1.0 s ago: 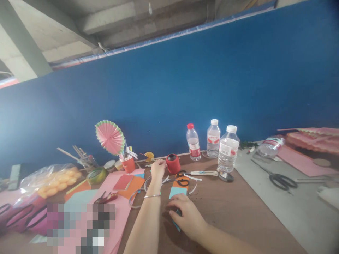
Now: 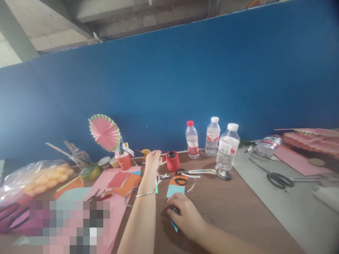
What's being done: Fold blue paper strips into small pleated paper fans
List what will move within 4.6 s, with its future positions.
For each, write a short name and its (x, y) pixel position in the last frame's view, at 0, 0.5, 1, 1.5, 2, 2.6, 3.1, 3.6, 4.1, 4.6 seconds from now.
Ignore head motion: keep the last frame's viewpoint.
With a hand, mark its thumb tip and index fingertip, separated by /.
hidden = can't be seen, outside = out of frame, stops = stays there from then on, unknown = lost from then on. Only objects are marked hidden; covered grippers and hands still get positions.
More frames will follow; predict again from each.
red thread spool: (173, 161) (170, 167) (172, 168) (172, 168) (171, 169) (172, 173) (180, 180) (181, 179) (181, 180) (182, 177)
left hand: (161, 151)/(162, 155) (165, 149)/(166, 151) (167, 150)/(168, 153) (163, 152)/(164, 153) (158, 155)/(159, 157) (170, 155)/(171, 156) (178, 154)/(180, 155) (172, 149)/(173, 152) (157, 148)/(157, 149) (158, 147)/(157, 149)
right hand: (171, 212)/(166, 211) (172, 212)/(166, 212) (172, 212)/(167, 212) (171, 212)/(167, 213) (172, 212)/(167, 214) (183, 185)/(187, 166) (180, 191)/(182, 171) (181, 189)/(184, 169) stops

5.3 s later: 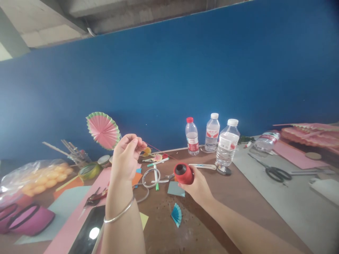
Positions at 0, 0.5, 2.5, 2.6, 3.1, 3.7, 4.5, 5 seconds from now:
red thread spool: (183, 174) (184, 175) (179, 181) stops
white utility knife: (203, 167) (203, 167) (203, 167) (203, 167) (200, 171) (173, 215) outside outside
right hand: (182, 183)/(186, 168) (182, 184)/(185, 169) (212, 163)/(209, 161) (213, 164)/(211, 161) (205, 173)/(203, 171) (185, 223)/(174, 206) outside outside

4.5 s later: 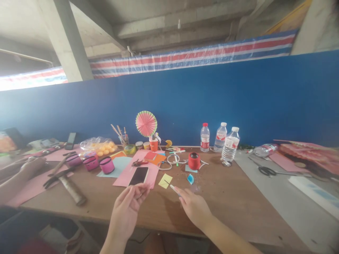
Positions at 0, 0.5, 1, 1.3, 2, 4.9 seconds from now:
white utility knife: (175, 190) (181, 199) (185, 201) (186, 201) (214, 190) hidden
left hand: (135, 188)/(139, 194) (175, 147)/(175, 152) (178, 144)/(178, 150) (185, 148)/(185, 154) (194, 173)/(194, 180) (165, 130)/(165, 138)
right hand: (184, 199)/(175, 187) (189, 205)/(180, 195) (186, 200)/(180, 194) (190, 201)/(184, 198) (216, 182)/(208, 189) (199, 149)/(198, 149)

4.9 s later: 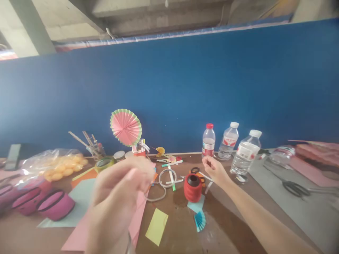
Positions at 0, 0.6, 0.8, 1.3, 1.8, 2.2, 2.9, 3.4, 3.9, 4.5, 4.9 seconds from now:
left hand: (147, 165)/(149, 186) (192, 180)/(194, 180) (191, 181)/(192, 182) (191, 183)/(192, 182) (191, 185)/(191, 182) stops
right hand: (205, 165)/(204, 166) (205, 176)/(205, 176) (205, 177)/(204, 177) (202, 179)/(199, 172) (206, 178)/(201, 176) (204, 178)/(199, 176) (202, 174)/(199, 173) (202, 174)/(199, 174) (200, 174)/(197, 176) (204, 173)/(203, 174) (202, 177)/(200, 178)

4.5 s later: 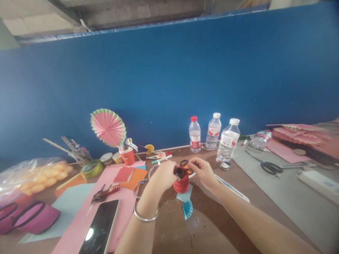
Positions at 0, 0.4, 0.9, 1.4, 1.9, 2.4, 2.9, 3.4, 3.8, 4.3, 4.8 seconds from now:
red thread spool: (181, 181) (182, 181) (182, 181) (182, 181) (181, 181) (182, 181) (181, 181) (180, 180) (183, 168) (182, 152) (183, 151)
left hand: (178, 178)/(178, 174) (178, 179)/(178, 173) (178, 179)/(178, 173) (178, 179)/(178, 174) (177, 179)/(178, 173) (178, 179)/(177, 173) (177, 179)/(178, 173) (170, 164)/(168, 158) (127, 153)/(128, 145) (141, 167)/(153, 161) (167, 173)/(174, 173)
right hand: (189, 166)/(189, 167) (187, 170)/(186, 171) (187, 170)/(185, 171) (186, 173)/(185, 174) (187, 169)/(188, 170) (189, 170)/(188, 172) (188, 175)/(187, 173) (185, 184)/(181, 164) (187, 168)/(187, 153) (181, 151)/(185, 141) (171, 163)/(167, 164)

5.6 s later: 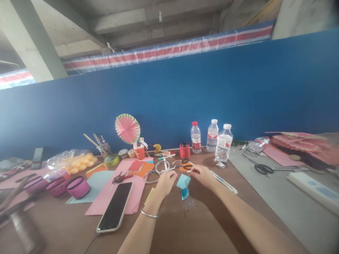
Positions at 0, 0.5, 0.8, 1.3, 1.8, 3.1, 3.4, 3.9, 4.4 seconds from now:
small blue pleated paper fan: (185, 193) (185, 193) (185, 193) (185, 191) (185, 194) (183, 183) (182, 183) (184, 183) (185, 182)
left hand: (176, 175)/(178, 181) (182, 183)/(184, 186) (182, 183)/(183, 187) (188, 195)/(183, 191) (182, 196)/(187, 191) (182, 181)/(180, 180) (181, 181)/(180, 180) (181, 180)/(182, 179) (183, 179)/(183, 182)
right hand: (191, 171)/(190, 173) (182, 179)/(179, 181) (184, 184)/(186, 185) (191, 174)/(189, 177) (193, 170)/(191, 173) (185, 181)/(185, 183) (184, 180)/(184, 183) (186, 178)/(184, 180) (187, 177)/(185, 179)

